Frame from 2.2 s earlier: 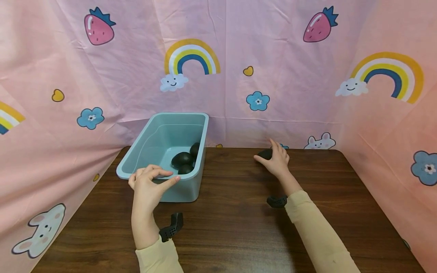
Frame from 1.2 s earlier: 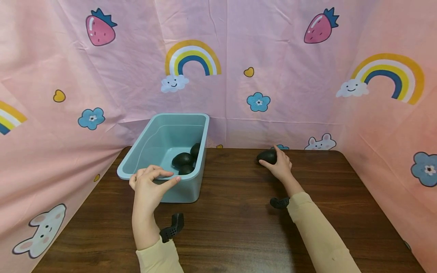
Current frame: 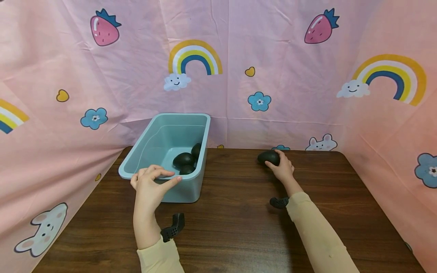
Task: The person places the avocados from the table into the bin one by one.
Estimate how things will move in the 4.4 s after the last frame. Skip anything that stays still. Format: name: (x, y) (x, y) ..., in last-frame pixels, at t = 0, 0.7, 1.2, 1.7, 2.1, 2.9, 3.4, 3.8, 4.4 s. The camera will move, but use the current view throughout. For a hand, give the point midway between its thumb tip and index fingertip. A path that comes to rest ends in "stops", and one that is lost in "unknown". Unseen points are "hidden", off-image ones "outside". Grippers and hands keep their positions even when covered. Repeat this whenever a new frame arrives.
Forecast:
dark green avocado: (269, 158) (268, 160) (267, 162) (267, 163) (267, 163) (266, 160) (265, 157) (263, 156) (260, 152)
right hand: (264, 155) (263, 157) (262, 159) (262, 160) (262, 159) (261, 157) (259, 155) (257, 153) (254, 149)

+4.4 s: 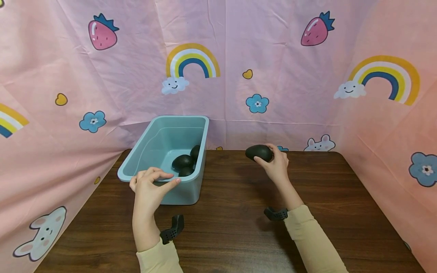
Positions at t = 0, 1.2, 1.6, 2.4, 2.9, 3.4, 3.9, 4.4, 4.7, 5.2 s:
dark green avocado: (259, 153) (242, 148) (235, 147) (217, 147) (207, 149) (201, 152) (197, 154) (190, 153) (187, 154) (183, 157)
right hand: (252, 151) (237, 145) (229, 145) (212, 145) (202, 147) (195, 150) (191, 152) (184, 151) (181, 152) (176, 154)

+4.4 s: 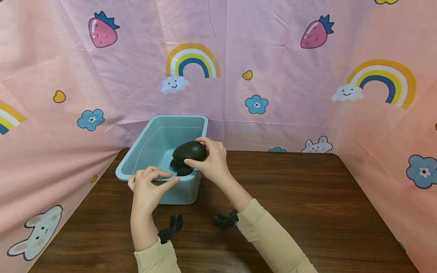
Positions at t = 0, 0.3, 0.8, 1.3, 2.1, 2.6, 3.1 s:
dark green avocado: (190, 153) (187, 153) (182, 156) (180, 158) (162, 169) stops
right hand: (184, 151) (181, 151) (175, 154) (174, 157) (175, 154) (181, 157) (193, 161)

